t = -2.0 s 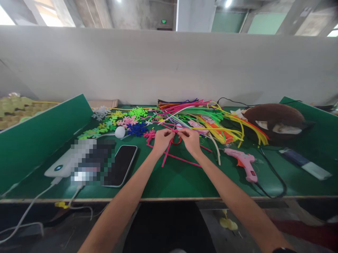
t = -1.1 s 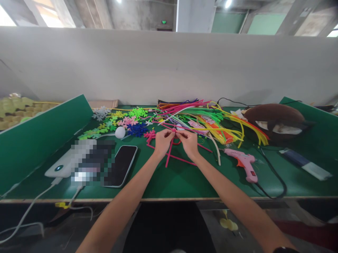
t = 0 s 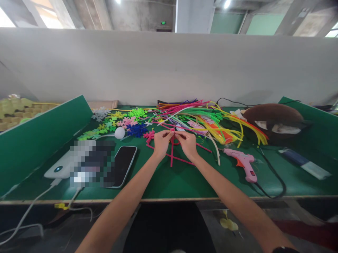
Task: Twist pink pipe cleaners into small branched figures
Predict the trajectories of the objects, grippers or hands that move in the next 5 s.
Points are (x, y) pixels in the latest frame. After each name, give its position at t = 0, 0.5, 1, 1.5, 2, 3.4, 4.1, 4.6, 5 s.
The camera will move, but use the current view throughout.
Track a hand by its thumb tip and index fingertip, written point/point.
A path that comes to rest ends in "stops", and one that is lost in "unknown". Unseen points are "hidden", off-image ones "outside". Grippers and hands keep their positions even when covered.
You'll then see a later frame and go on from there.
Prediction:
left hand: (174, 131)/(175, 134) (175, 131)/(175, 135) (175, 131)/(175, 136) (176, 132)/(174, 138) (180, 136)/(176, 139) (177, 133)/(176, 136) (178, 137)/(178, 140) (179, 136)/(177, 141) (178, 137)/(174, 143)
right hand: (176, 134)/(172, 132) (176, 135)/(172, 132) (176, 134)/(172, 131) (177, 133)/(174, 132) (177, 135)/(177, 134) (175, 135)/(176, 131) (177, 136)/(177, 137) stops

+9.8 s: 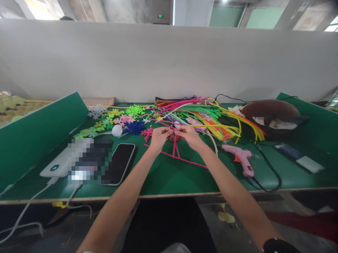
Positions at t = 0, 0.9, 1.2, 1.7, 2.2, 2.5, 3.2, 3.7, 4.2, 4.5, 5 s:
left hand: (175, 131)/(173, 132) (177, 134)/(176, 132) (177, 134)/(175, 134) (177, 135)/(179, 133) (177, 135)/(179, 134) (177, 137)/(177, 140) (176, 134)/(178, 136) (177, 135)/(177, 140) stops
right hand: (173, 132)/(176, 133) (175, 133)/(177, 133) (174, 134)/(176, 135) (177, 134)/(179, 133) (178, 136)/(180, 134) (178, 138)/(179, 137) (176, 136)/(179, 135) stops

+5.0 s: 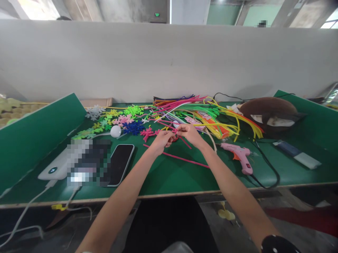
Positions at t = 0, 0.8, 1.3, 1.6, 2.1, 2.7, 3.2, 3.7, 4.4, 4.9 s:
left hand: (175, 135)/(174, 138) (176, 137)/(175, 144) (174, 131)/(174, 136) (173, 131)/(173, 138) (172, 131)/(168, 137) (172, 133)/(169, 137) (172, 129)/(171, 135) (173, 129)/(173, 129) (166, 135)/(169, 138) (171, 131)/(172, 134)
right hand: (175, 133)/(177, 133) (178, 135)/(179, 135) (173, 131)/(174, 131) (174, 133)/(175, 135) (172, 131)/(174, 132) (172, 133)/(173, 134) (174, 131)/(175, 133) (174, 132)/(175, 134) (171, 138)/(172, 139) (172, 133)/(173, 135)

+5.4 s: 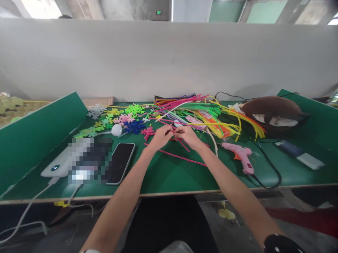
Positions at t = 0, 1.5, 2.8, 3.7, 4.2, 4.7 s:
left hand: (171, 133)/(171, 136) (176, 130)/(176, 129) (176, 135)/(177, 131) (175, 128)/(169, 126) (173, 128)/(172, 126) (175, 130)/(177, 131)
right hand: (172, 135)/(174, 136) (176, 125)/(174, 127) (175, 128)/(179, 130) (176, 131)/(179, 132) stops

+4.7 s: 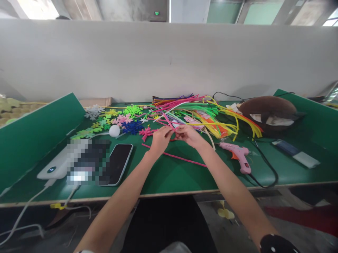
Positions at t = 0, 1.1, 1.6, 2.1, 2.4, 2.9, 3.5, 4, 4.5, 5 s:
left hand: (173, 130)/(175, 132) (170, 129)/(173, 132) (170, 129)/(171, 132) (167, 132)/(165, 135) (166, 129)/(170, 132) (168, 131)/(170, 135) (168, 127)/(170, 130) (170, 129)/(169, 134) (168, 129)/(171, 132) (170, 129)/(169, 135)
right hand: (175, 132)/(177, 132) (175, 125)/(174, 132) (172, 131)/(173, 133) (171, 133)/(171, 135) (175, 121)/(174, 129) (170, 131)/(172, 134) (177, 120)/(175, 132) (171, 129)/(175, 133) (175, 122)/(174, 135) (171, 129)/(175, 133)

